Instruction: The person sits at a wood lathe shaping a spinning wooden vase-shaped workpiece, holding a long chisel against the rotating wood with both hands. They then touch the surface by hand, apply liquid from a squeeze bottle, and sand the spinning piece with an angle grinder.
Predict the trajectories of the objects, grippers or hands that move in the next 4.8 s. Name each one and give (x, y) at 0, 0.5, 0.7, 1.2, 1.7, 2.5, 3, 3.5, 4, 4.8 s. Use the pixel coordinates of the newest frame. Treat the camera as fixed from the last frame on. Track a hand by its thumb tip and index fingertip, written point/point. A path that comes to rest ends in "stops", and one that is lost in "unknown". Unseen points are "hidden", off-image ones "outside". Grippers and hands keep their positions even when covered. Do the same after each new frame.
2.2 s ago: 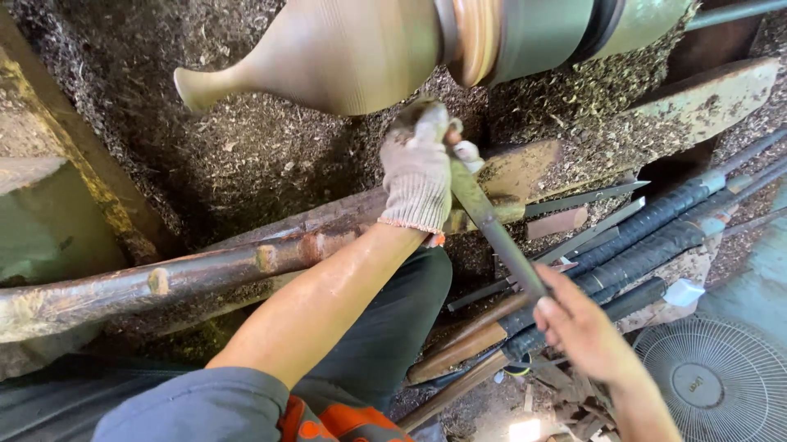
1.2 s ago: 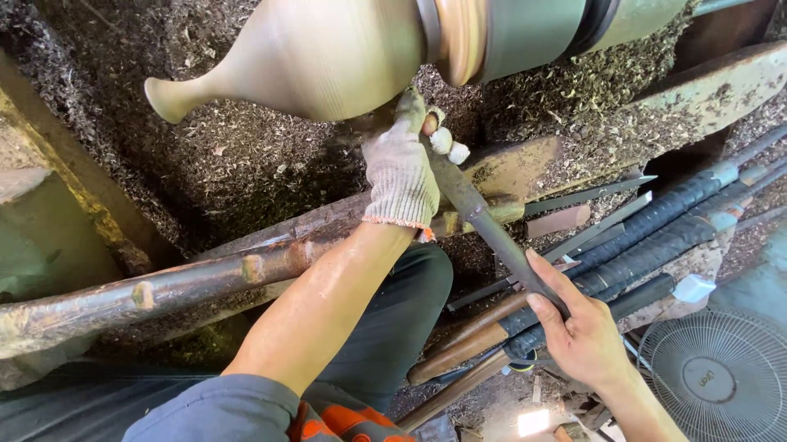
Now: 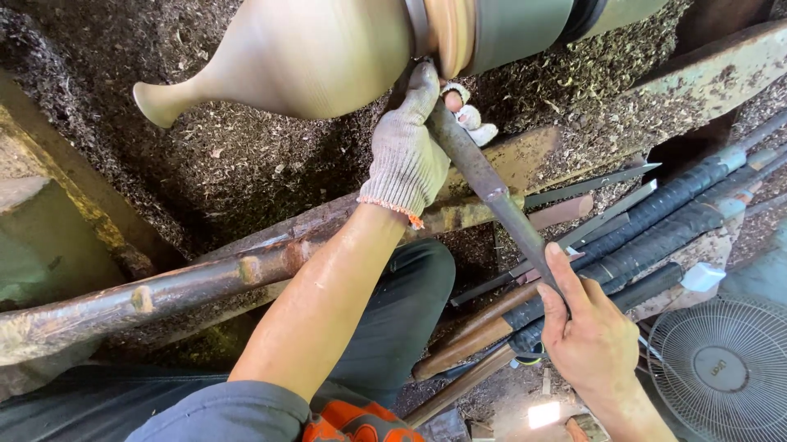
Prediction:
long flat chisel with round dark handle: (498, 198) (485, 203) (477, 205) (466, 208) (478, 198) (503, 201) (499, 201) (490, 201) (479, 204) (461, 215)
left hand: (425, 64)/(444, 78) (424, 82)/(430, 83) (419, 85)/(425, 88) (400, 94)/(404, 106) (410, 78)/(416, 98) (425, 66)/(441, 83) (426, 65)/(438, 77) (424, 71)/(435, 80) (416, 80)/(425, 95) (411, 90)/(420, 112)
right hand: (540, 289)/(551, 247) (530, 290)/(541, 249) (527, 290)/(535, 249) (522, 288)/(523, 247) (531, 277)/(533, 238) (544, 290)/(555, 250) (538, 295)/(550, 255) (529, 292)/(543, 253) (520, 286)/(531, 248) (506, 295)/(511, 257)

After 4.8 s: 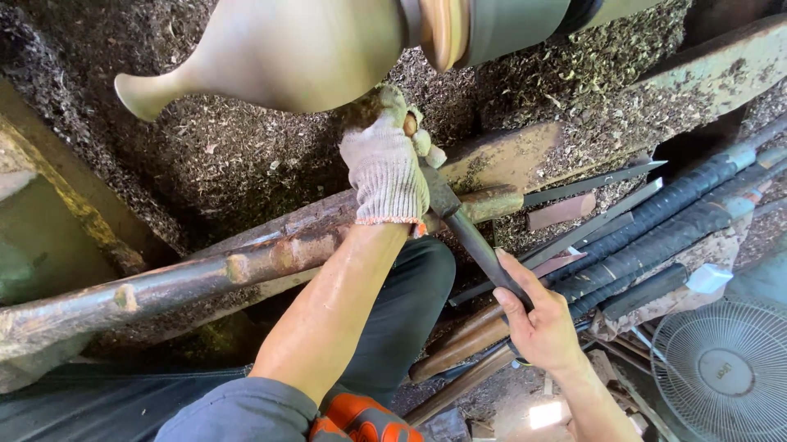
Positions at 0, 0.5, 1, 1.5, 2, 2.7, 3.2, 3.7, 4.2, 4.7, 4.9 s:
long flat chisel with round dark handle: (451, 212) (437, 223) (434, 231) (435, 239) (432, 267) (424, 271) (362, 278) (336, 253) (344, 244) stops
long wooden tool-rest bar with pegs and holes: (154, 293) (154, 293) (154, 293) (154, 293) (154, 293) (154, 293) (121, 293) (82, 283) stops
left hand: (396, 87)/(406, 110) (399, 88)/(406, 109) (385, 101)/(384, 116) (379, 131)/(372, 143) (369, 30)/outside (262, 130)/outside (302, 255)/(273, 231) (347, 109)/(348, 120) (334, 106)/(331, 123) (318, 107)/(320, 116) (328, 105)/(331, 114)
right hand: (499, 292)/(504, 254) (457, 316)/(474, 282) (474, 313)/(484, 273) (489, 317)/(488, 277) (458, 358)/(462, 318) (422, 371)/(439, 328) (364, 388)/(385, 342) (334, 354)/(356, 315) (357, 347)/(376, 303) (364, 343)/(377, 298) (351, 346)/(371, 303)

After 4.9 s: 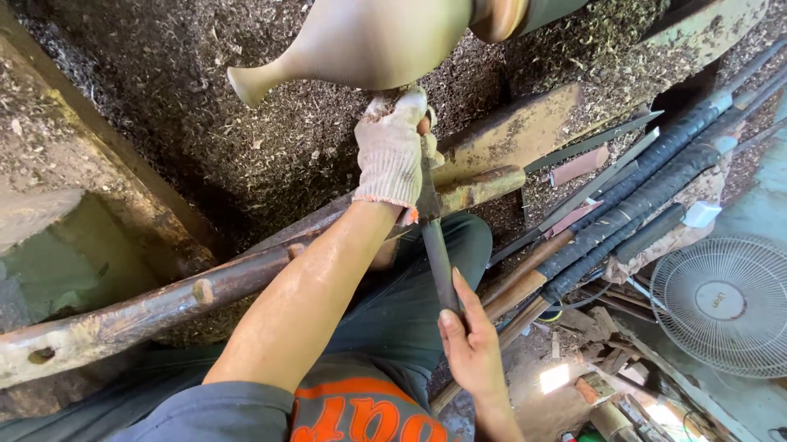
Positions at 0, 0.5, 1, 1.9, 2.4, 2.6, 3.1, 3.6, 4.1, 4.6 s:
long flat chisel with round dark handle: (430, 221) (432, 221) (433, 221) (413, 253) (404, 220) (405, 225) (411, 222) (415, 216) (424, 212) (417, 217)
left hand: (418, 96)/(419, 104) (433, 88)/(427, 108) (413, 98)/(411, 109) (435, 132)/(430, 137) (437, 79)/(431, 101) (430, 84)/(422, 104) (408, 90)/(404, 110) (418, 76)/(414, 96) (440, 73)/(435, 95) (407, 81)/(406, 87)
right hand: (443, 315)/(452, 274) (438, 310)/(457, 273) (458, 311)/(462, 270) (411, 358)/(434, 315) (387, 319)/(420, 283) (401, 325)/(428, 287) (423, 324)/(433, 283) (421, 321)/(440, 279) (425, 317)/(450, 279) (440, 316)/(446, 276)

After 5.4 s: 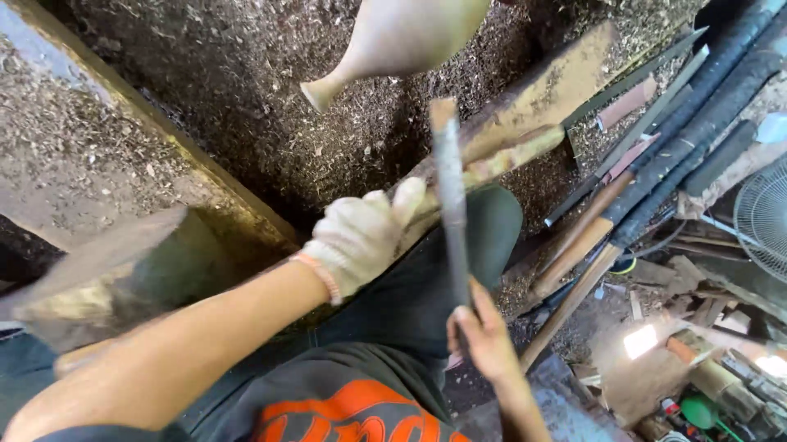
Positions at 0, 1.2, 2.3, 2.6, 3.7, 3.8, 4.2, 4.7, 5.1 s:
long flat chisel with round dark handle: (454, 223) (422, 200) (414, 201) (413, 203) (421, 193) (420, 191) (412, 195) (404, 199) (408, 202)
long wooden tool-rest bar with pegs and holes: (322, 255) (227, 280) stops
left hand: (395, 216)/(405, 188) (420, 89)/(418, 89) (403, 90)/(404, 98) (394, 88)/(401, 100) (418, 80)/(414, 96) (417, 74)/(410, 93) (411, 93)/(403, 103) (382, 85)/(392, 99) (386, 90)/(393, 101)
right hand: (460, 307)/(465, 269) (433, 290)/(446, 250) (433, 289)/(440, 252) (438, 288)/(442, 250) (431, 289)/(449, 250) (430, 288)/(448, 249) (424, 281)/(437, 245) (426, 281)/(429, 246) (432, 278)/(434, 245)

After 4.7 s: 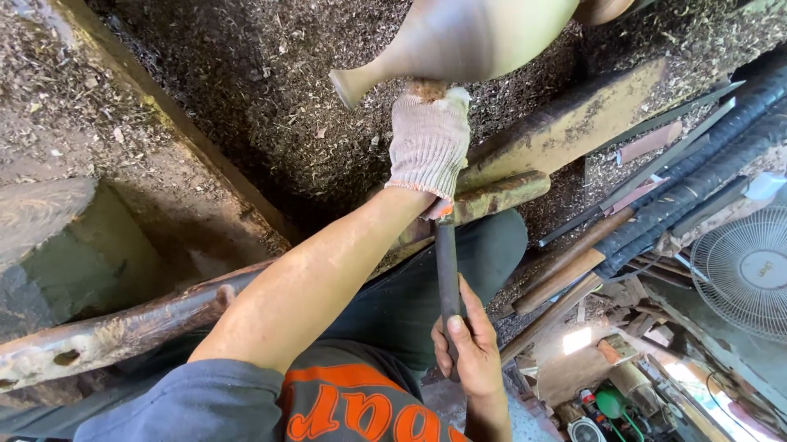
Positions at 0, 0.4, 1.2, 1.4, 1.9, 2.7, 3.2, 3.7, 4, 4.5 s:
long flat chisel with round dark handle: (445, 223) (447, 226) (449, 230) (455, 229) (467, 225) (416, 262) (627, 238) (669, 127) stops
flat steel scraper chisel: (670, 150) (670, 150) (670, 150) (670, 150) (670, 150) (670, 150) (670, 150) (670, 150) (702, 167) (621, 249)
long wooden tool-rest bar with pegs and holes: (226, 293) (226, 293) (226, 293) (226, 293) (226, 293) (226, 293) (226, 293) (226, 293) (226, 293) (268, 256)
left hand: (457, 93)/(462, 111) (456, 98)/(459, 112) (471, 97)/(474, 106) (481, 101)/(479, 112) (500, 117)/(488, 128) (423, 155)/(418, 159) (420, 79)/(389, 15) (404, 80)/(386, 27) (455, 103)/(427, 39) (337, 278)/(358, 205)
right hand: (453, 317)/(455, 275) (459, 315)/(459, 274) (450, 322)/(459, 281) (455, 321)/(466, 280) (461, 323)/(480, 284) (431, 370)/(444, 322) (598, 286)/(607, 267) (637, 183)/(669, 176) (656, 196)/(679, 185) (536, 295)/(562, 279)

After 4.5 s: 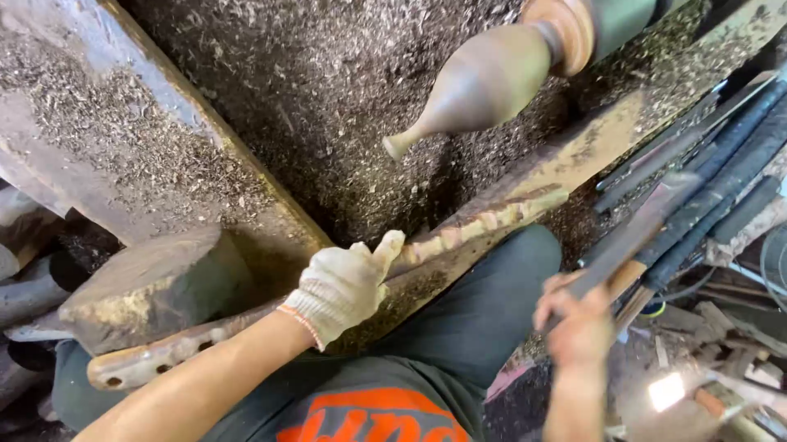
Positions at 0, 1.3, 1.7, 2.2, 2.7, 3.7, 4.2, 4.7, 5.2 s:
flat steel scraper chisel: (619, 249) (397, 235) (393, 234) (392, 232) (469, 213) (470, 205) (464, 204) (459, 210) (457, 210)
long wooden tool-rest bar with pegs and holes: (338, 285) (313, 267) stops
left hand: (387, 289)/(395, 237) (399, 167)/(405, 171) (395, 164)/(395, 160) (397, 163)/(394, 155) (456, 161)/(458, 163) (475, 137)/(475, 151) (465, 138)/(468, 150) (455, 149)/(456, 147) (443, 148)/(447, 142)
right hand: (551, 296)/(569, 279) (377, 286)/(399, 246) (382, 281)/(398, 245) (391, 276)/(399, 243) (483, 269)/(486, 235) (468, 246)/(476, 213) (462, 250)/(471, 217) stops

